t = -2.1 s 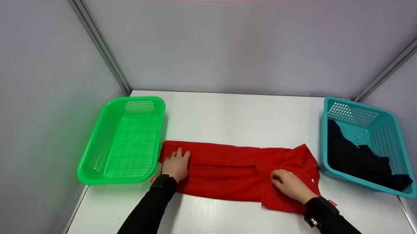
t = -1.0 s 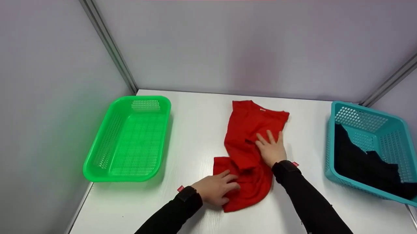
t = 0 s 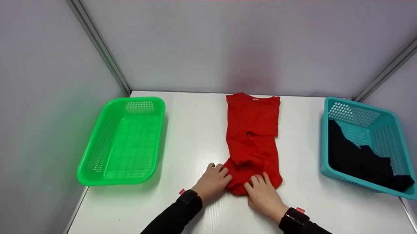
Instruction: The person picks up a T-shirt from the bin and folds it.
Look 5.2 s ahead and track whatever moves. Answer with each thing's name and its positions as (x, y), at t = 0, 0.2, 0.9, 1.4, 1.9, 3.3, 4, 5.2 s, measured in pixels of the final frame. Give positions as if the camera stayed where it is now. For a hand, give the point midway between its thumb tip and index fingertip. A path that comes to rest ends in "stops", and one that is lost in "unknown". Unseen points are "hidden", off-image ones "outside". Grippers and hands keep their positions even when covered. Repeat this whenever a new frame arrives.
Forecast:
red T-shirt: (253, 143) (252, 143) (252, 143) (253, 150) (253, 148) (247, 164) (241, 161) (239, 159)
left hand: (224, 180) (224, 182) (239, 186) (241, 161) (234, 134) (220, 162) (216, 131) (212, 168)
right hand: (247, 190) (255, 184) (279, 186) (274, 163) (275, 137) (281, 161) (274, 136) unknown

